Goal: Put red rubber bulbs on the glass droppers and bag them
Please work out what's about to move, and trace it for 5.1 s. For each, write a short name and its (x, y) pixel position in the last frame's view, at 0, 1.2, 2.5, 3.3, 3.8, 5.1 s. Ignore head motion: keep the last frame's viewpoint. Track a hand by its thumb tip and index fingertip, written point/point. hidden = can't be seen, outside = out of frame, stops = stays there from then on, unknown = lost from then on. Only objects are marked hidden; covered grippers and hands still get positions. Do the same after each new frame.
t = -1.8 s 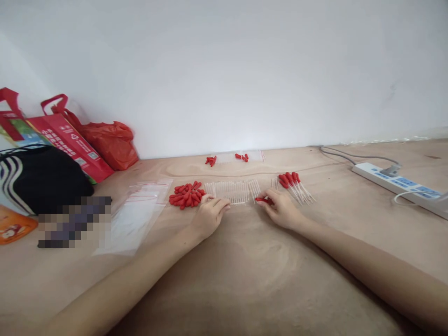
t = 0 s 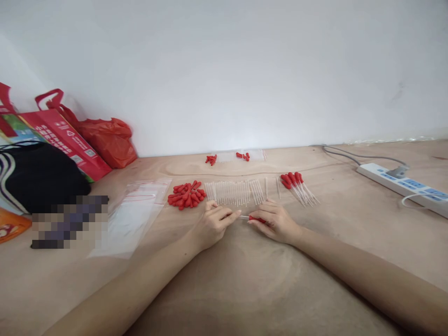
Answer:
red rubber bulb: (254, 218) (253, 214) (247, 199) (278, 184) (278, 183) (279, 180)
glass dropper tube: (244, 217) (242, 215) (235, 206) (292, 197) (291, 197) (288, 194)
left hand: (227, 216)/(241, 214) (235, 219)/(245, 217) (232, 210)/(237, 208) (239, 220)/(242, 210) (238, 220)/(241, 218) (233, 206)/(238, 205)
right hand: (251, 223)/(250, 221) (246, 219)/(246, 217) (272, 187)/(273, 188) (281, 169)/(283, 163) (282, 185)/(285, 182) (244, 200)/(245, 183)

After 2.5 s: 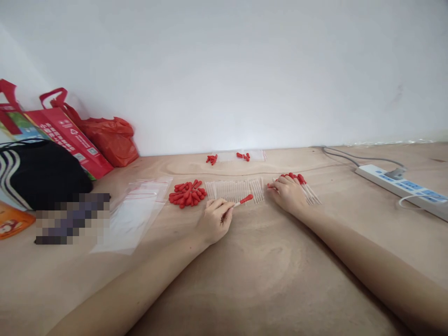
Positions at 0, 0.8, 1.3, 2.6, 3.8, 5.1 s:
red rubber bulb: (246, 199) (277, 184) (277, 183) stops
glass dropper tube: (235, 205) (291, 197) (290, 197) (286, 193) stops
red rubber bulb: (272, 186) (266, 189) (266, 189) (266, 189) (258, 202) (252, 215)
glass dropper tube: hidden hidden hidden (239, 195) (237, 206) (244, 214)
left hand: (231, 209)/(237, 206) (239, 218)/(242, 209) (238, 218)/(240, 216) (233, 204)/(238, 204) (230, 209)/(236, 208) (229, 215)/(246, 213)
right hand: (271, 187)/(272, 188) (280, 169)/(282, 163) (281, 185)/(285, 182) (244, 199)/(245, 183) (258, 206)/(255, 205) (252, 218)/(248, 219)

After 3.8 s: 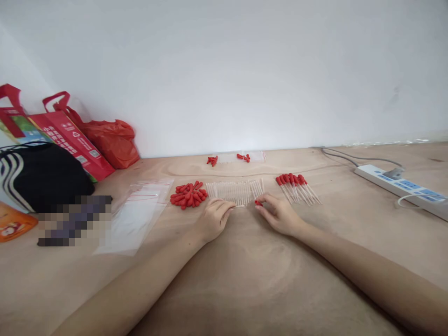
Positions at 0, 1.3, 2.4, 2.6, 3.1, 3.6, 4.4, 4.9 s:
red rubber bulb: (258, 203) (253, 215) (253, 217) (252, 217) (252, 200) (273, 166) (277, 179) hidden
glass dropper tube: (238, 206) (245, 214) (244, 217) (244, 217) (240, 207) (276, 186) hidden hidden
left hand: (231, 210)/(237, 208) (231, 215)/(247, 213) (233, 218)/(250, 214) (233, 218)/(250, 214) (236, 212)/(242, 199) (238, 214)/(237, 196) (239, 217)/(241, 213) (206, 193)/(203, 188)
right hand: (259, 206)/(255, 205) (253, 218)/(249, 219) (250, 221)/(246, 221) (249, 221)/(247, 223) (248, 214)/(247, 200) (268, 173)/(269, 172) (274, 181)/(276, 182) unknown

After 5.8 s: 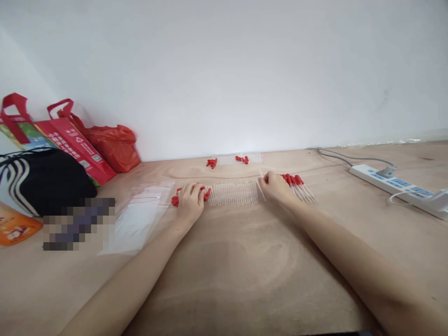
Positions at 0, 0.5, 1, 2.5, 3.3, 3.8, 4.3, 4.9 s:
red rubber bulb: (201, 190) (237, 217) (236, 210) (240, 220) (290, 177) (278, 178) stops
glass dropper tube: (262, 178) (256, 208) (249, 211) (248, 220) (295, 187) hidden hidden (285, 193)
red rubber bulb: hidden hidden hidden hidden hidden hidden (204, 194) (237, 219)
left hand: (204, 190)/(206, 189) (235, 224)/(241, 220) (237, 214)/(239, 213) (242, 222)/(243, 224) (231, 213)/(232, 207) (219, 203)/(215, 199) (209, 193)/(206, 193) (233, 220)/(235, 220)
right hand: (261, 180)/(264, 184) (261, 212)/(262, 212) (258, 215)/(253, 215) (251, 222)/(248, 224) (287, 181)/(290, 180) (281, 187)/(281, 186) (260, 187)/(263, 189) (266, 193)/(263, 193)

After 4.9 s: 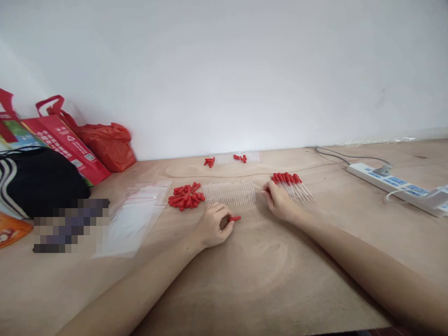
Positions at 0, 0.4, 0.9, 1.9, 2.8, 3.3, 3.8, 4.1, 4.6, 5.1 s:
red rubber bulb: (234, 218) (232, 220) (238, 216) (242, 223) (284, 170) (271, 179) stops
glass dropper tube: (260, 188) (249, 211) (247, 215) (247, 222) (289, 184) hidden hidden hidden hidden (276, 192)
red rubber bulb: hidden hidden hidden hidden hidden hidden hidden (196, 196) (197, 197) (238, 219)
glass dropper tube: hidden hidden hidden hidden hidden hidden hidden hidden (252, 189) (260, 202)
left hand: (231, 220)/(233, 220) (240, 218)/(242, 218) (239, 216)/(241, 218) (243, 225)/(242, 226) (236, 218)/(239, 209) (236, 219)/(239, 217) (206, 195)/(205, 195) (202, 196)/(200, 193) (203, 194)/(203, 193) (230, 220)/(238, 218)
right hand: (264, 193)/(261, 193) (258, 214)/(249, 212) (255, 216)/(249, 217) (254, 222)/(252, 226) (286, 184)/(281, 181) (274, 188)/(273, 188) (255, 189)/(258, 191) (251, 187)/(254, 191) (253, 185)/(254, 191) (269, 206)/(264, 204)

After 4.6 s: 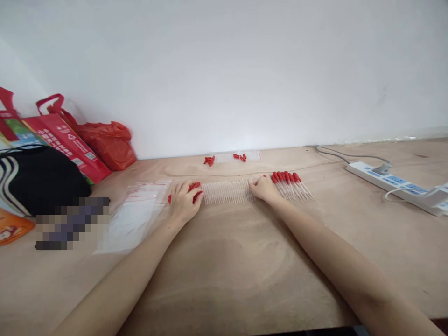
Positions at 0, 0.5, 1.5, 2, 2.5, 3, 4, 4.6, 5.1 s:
red rubber bulb: (197, 195) (238, 217) (238, 212) (238, 218) (238, 222) (253, 183) (269, 178) stops
glass dropper tube: (251, 188) (260, 200) (249, 212) (248, 220) (247, 222) (264, 191) (277, 190) stops
red rubber bulb: hidden hidden hidden hidden hidden hidden hidden (197, 195) (230, 212)
glass dropper tube: hidden hidden hidden hidden hidden hidden hidden (249, 188) (261, 193)
left hand: (202, 192)/(202, 192) (229, 218)/(238, 216) (238, 214)/(242, 214) (242, 221)/(243, 222) (243, 223)/(244, 224) (229, 211)/(229, 199) (215, 203)/(209, 206) (202, 193)/(199, 194) (225, 213)/(227, 213)
right hand: (252, 184)/(254, 190) (268, 205)/(263, 202) (256, 217)/(250, 215) (255, 221)/(250, 223) (251, 222)/(248, 225) (265, 195)/(260, 195) (248, 187)/(253, 181) (249, 187)/(251, 182) (265, 200)/(259, 197)

